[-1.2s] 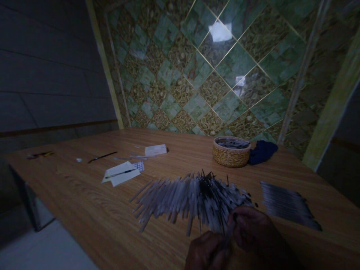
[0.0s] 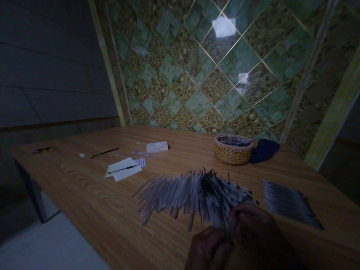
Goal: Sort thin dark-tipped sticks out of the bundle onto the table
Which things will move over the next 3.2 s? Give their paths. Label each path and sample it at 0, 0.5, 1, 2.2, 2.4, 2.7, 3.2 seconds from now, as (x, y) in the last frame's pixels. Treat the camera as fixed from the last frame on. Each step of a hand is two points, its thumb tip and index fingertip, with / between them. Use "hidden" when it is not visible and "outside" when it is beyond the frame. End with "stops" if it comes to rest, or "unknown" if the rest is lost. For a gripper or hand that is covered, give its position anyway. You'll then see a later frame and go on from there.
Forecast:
translucent pen with dark tip: (228, 234) (228, 236) (229, 236) (235, 244) (233, 239) stops
left hand: (227, 248)/(234, 249) (229, 248)/(235, 251) (228, 248)/(234, 248) (235, 257)/(233, 255) (231, 252)/(231, 252) (230, 250)/(230, 250) (226, 246)/(228, 247)
right hand: (239, 216)/(234, 219) (238, 218)/(233, 221) (238, 224)/(233, 224) (249, 230)/(265, 244) (247, 225)/(258, 236) (247, 224)/(256, 237) (243, 221)/(251, 233)

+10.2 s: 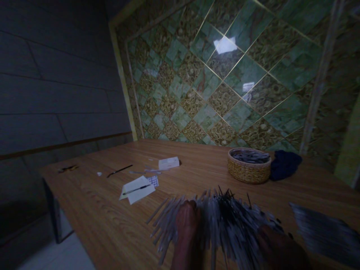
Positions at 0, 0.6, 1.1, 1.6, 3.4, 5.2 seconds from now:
left hand: (197, 210)/(196, 211) (201, 216)/(203, 213) unknown
right hand: (264, 239)/(259, 241) (263, 224)/(261, 226) (263, 226)/(262, 230) (262, 226)/(260, 231) (300, 227)/(294, 228) unknown

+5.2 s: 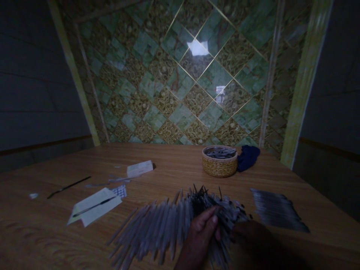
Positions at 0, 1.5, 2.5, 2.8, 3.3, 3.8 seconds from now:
translucent pen barrel: (210, 218) (202, 222) (205, 231) (207, 232) (206, 232) (209, 232)
left hand: (216, 217)/(220, 213) (202, 208)/(200, 205) (198, 203)/(203, 211) (199, 203)/(204, 213) (199, 203)/(204, 213) (203, 204)/(207, 216)

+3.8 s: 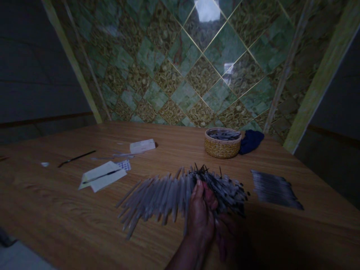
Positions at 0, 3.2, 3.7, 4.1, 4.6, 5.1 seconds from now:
translucent pen barrel: (207, 202) (231, 209) (231, 211) (230, 211) (224, 207) (216, 199)
left hand: (203, 179)/(206, 190) (236, 210)/(233, 221) (236, 211)/(237, 222) (237, 210)/(236, 222) (235, 206)/(233, 215) (225, 196)/(224, 204)

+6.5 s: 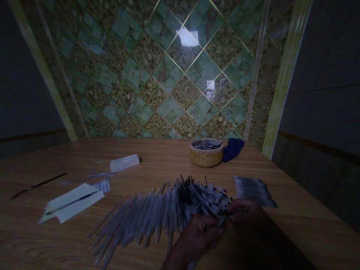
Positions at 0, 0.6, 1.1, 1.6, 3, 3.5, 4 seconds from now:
translucent pen barrel: (217, 224) (220, 228) (220, 232) (218, 228) (218, 226) (221, 225) (224, 224)
left hand: (223, 231)/(217, 243) (224, 236)/(218, 250) (225, 240)/(215, 257) (221, 234)/(215, 249) unknown
right hand: (230, 221)/(228, 215) (229, 229)/(227, 224) (227, 231)/(226, 232) (226, 217)/(229, 229) (226, 214)/(227, 218) (227, 212)/(232, 220) (230, 210)/(234, 216)

